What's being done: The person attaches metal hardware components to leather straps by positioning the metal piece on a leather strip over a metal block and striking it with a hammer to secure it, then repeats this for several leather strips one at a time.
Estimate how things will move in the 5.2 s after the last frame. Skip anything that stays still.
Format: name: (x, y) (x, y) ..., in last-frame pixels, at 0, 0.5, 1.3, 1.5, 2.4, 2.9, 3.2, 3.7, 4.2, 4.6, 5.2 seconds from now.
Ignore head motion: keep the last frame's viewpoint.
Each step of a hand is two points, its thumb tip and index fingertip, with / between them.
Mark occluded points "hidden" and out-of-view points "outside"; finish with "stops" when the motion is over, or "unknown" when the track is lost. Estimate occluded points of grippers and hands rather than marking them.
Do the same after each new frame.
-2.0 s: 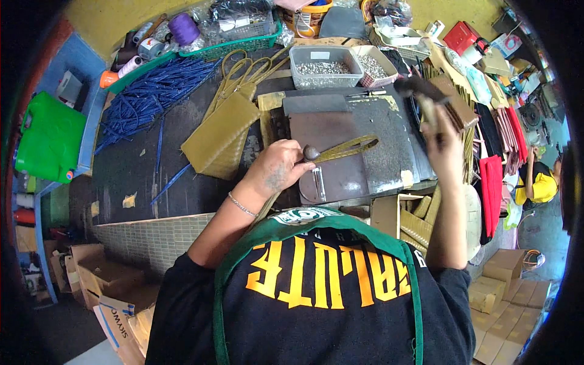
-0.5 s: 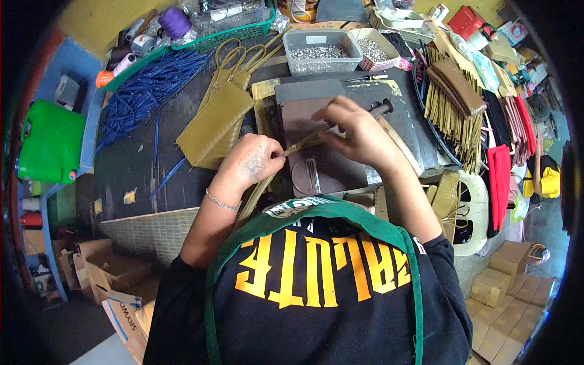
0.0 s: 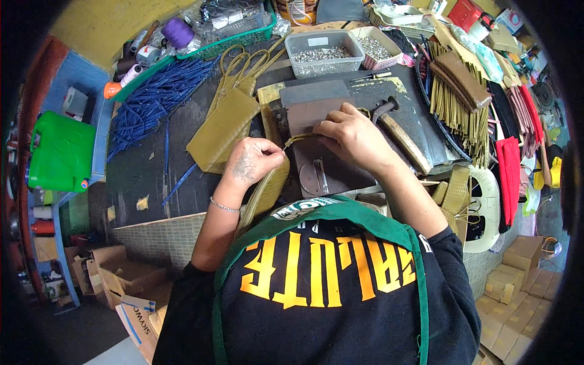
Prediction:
round-headed metal rivet punch: hidden hidden hidden hidden (328, 132) (350, 133) (371, 126) (326, 129) (299, 148) (297, 152) (303, 150)
left hand: (280, 155)/(278, 154) (286, 158)/(285, 157) (280, 158)/(281, 158) (291, 168)/(287, 166) (294, 168)/(289, 169) (295, 170)/(293, 174) (293, 165)/(295, 169) (292, 162)/(291, 164) (291, 166)/(293, 165) (297, 161)/(295, 154) (305, 163)/(302, 156)
right hand: (326, 141)/(322, 132) (319, 123)/(313, 114) (316, 122)/(309, 114) (323, 122)/(317, 109) (304, 143)/(316, 110) (328, 137)/(336, 119) (351, 122)/(368, 105) (322, 135)/(315, 116) (302, 155)/(291, 135) (305, 162)/(288, 143) (389, 132)/(398, 110)

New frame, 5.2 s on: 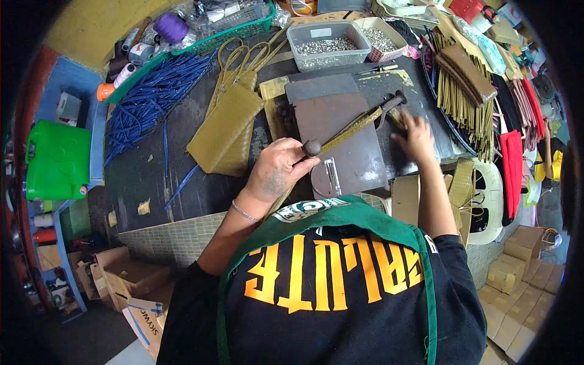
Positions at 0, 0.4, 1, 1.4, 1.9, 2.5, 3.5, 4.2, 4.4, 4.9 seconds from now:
wooden-handled hammer: (398, 119) (447, 85) (354, 127) (413, 104) (411, 127) stops
round-headed metal rivet punch: (311, 149) (312, 145) (312, 149) (317, 152) (325, 135) hidden hidden hidden hidden hidden
olive leather pouch with wrist strap: (278, 202) (279, 200) (281, 198) (278, 206) (277, 193) (267, 197) (269, 201) (263, 203) (243, 214) (243, 237)
left hand: (314, 162)/(310, 154) (313, 162)/(310, 155) (314, 163)/(312, 153) (317, 164)/(306, 158) (304, 164)/(297, 153) (273, 150)/(278, 164) (262, 151)/(261, 164) (254, 153)/(252, 170) (257, 158)/(259, 167) (268, 168)/(260, 170)
right hand: (396, 126)/(405, 104) (435, 111)/(438, 81) (375, 155)/(369, 115) (414, 117)/(416, 94) (320, 132)/(316, 117) (311, 148)/(304, 131) (302, 150)/(294, 141) (289, 138)/(282, 132) (293, 142)/(280, 128) (288, 157)/(271, 138)

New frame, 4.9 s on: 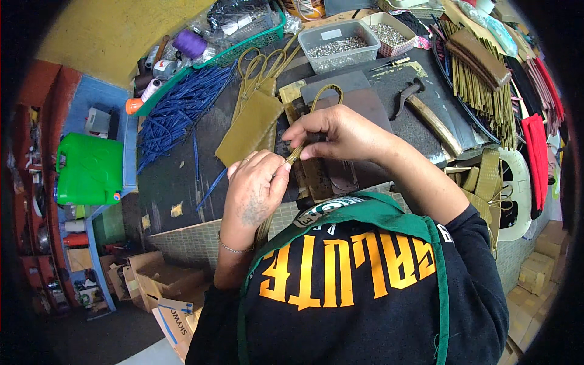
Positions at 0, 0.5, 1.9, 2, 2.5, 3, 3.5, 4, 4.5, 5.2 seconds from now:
wooden-handled hammer: (428, 119) (428, 119) (428, 119) (428, 119) (428, 119) (428, 119) (428, 119) (428, 119) (445, 73) (466, 11)
round-headed metal rivet punch: hidden (330, 147) hidden hidden hidden (330, 127) (329, 142) (329, 148) (330, 140) (332, 138)
olive leather pouch with wrist strap: (264, 230) (274, 223) (299, 214) (291, 216) (302, 192) (304, 197) (305, 198) (304, 203) (309, 197) (309, 201)
left hand: (286, 166)/(279, 168) (298, 166)/(297, 161) (318, 160)/(320, 155) (322, 159)/(319, 155) (324, 151)/(319, 155) (324, 152)/(319, 156) (327, 153)/(321, 155) (336, 151)/(332, 145) (341, 151)/(336, 144) (342, 150)/(336, 143)
right hand: (304, 154)/(286, 137) (321, 159)/(312, 143) (354, 167)/(348, 152) (349, 162)/(344, 148) (337, 149)/(339, 134) (329, 137)/(318, 113) (332, 150)/(315, 130) (369, 131)/(364, 93) (450, 103)/(457, 85) (468, 116)/(459, 44)

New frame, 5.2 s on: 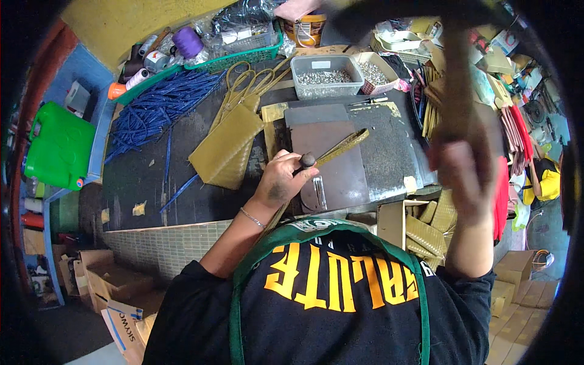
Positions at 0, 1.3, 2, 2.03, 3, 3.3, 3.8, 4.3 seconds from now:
wooden-handled hammer: (458, 78) (391, 150) stops
round-headed metal rivet punch: (308, 161) (323, 135) (302, 152) (303, 152) hidden hidden hidden hidden
olive leather pouch with wrist strap: (277, 216) (270, 212) (261, 213) (259, 213) (271, 209) (267, 209) (266, 206) (269, 205)
left hand: (315, 173)/(310, 166) (289, 181)/(289, 179) (271, 167)/(273, 174) (273, 168)/(274, 174) (279, 172)/(284, 179) (266, 168)/(265, 182) (270, 165)/(275, 172) (281, 167)/(282, 174)
right hand: (439, 154)/(443, 99) (313, 131)/(307, 120) (283, 163)/(279, 154) (283, 162)/(280, 152) (291, 145)/(290, 148) (289, 137)/(294, 148) (287, 148)/(291, 155) (314, 146)/(316, 132)

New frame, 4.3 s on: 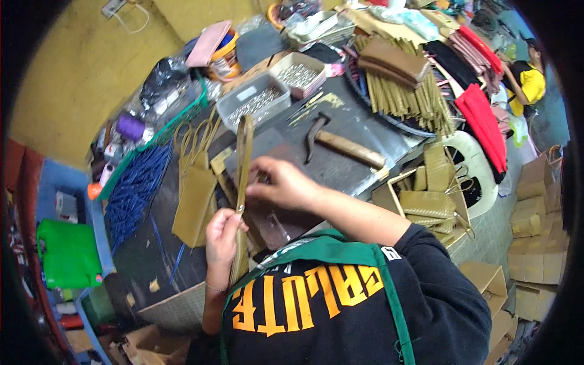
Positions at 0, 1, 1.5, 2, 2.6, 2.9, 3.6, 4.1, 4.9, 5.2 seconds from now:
round-headed metal rivet punch: hidden hidden (351, 129) (351, 129) (351, 129) (351, 129) (351, 129) (351, 129) (356, 124) (337, 124)
olive leather pouch with wrist strap: (240, 251) (274, 223) (497, 264) hidden hidden hidden hidden hidden hidden hidden
olive leather pouch with wrist strap: (194, 203) (194, 200) (195, 194) (200, 195) (238, 233) (226, 233) (245, 248) (270, 204) (253, 259) (254, 262)
left hand: (238, 214)/(242, 219) (193, 173)/(197, 175) (191, 157)/(185, 156) (183, 160)/(184, 162) (241, 207)/(236, 199) (228, 235)/(214, 225) (262, 213)/(254, 204) (262, 214)/(260, 209) (267, 211)/(262, 211) (269, 211)/(264, 210)
right hand: (258, 183)/(256, 167) (361, 185)/(341, 184) (536, 242)/(542, 231) (447, 135)/(455, 123) (251, 188)/(249, 183) (262, 195)/(254, 188) (278, 205)/(264, 199) (280, 203)/(271, 197) (359, 131)/(359, 121) (329, 133)/(329, 113)

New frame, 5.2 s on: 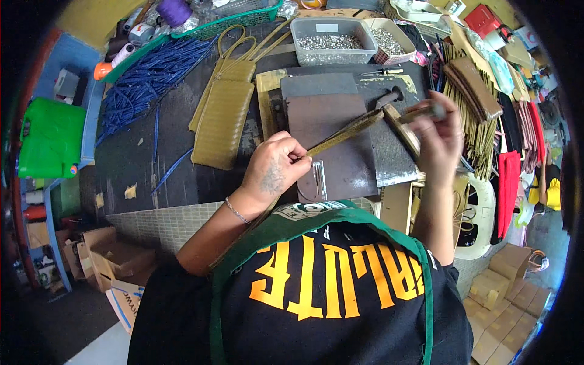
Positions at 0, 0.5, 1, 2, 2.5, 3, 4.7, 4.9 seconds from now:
round-headed metal rivet punch: (423, 113) (331, 140) (318, 150) hidden hidden hidden (329, 147) (305, 151)
olive leather pouch with wrist strap: (266, 210) (265, 208) (262, 204) (252, 210) (251, 211) (251, 212) (251, 205) (254, 204)
left hand: (308, 160)/(302, 156) (304, 163)/(298, 157) (299, 164)/(293, 156) (289, 168)/(284, 162) (290, 165)/(280, 162) (288, 168)/(280, 163) (299, 162)/(295, 154) (299, 163)/(297, 154)
right hand: (415, 117)/(424, 99) (324, 149)/(329, 123) (314, 163)/(310, 136) (322, 161)/(321, 155) (318, 163)/(317, 155) (316, 166)/(315, 161) (317, 158)/(322, 135) (310, 158)/(308, 136)

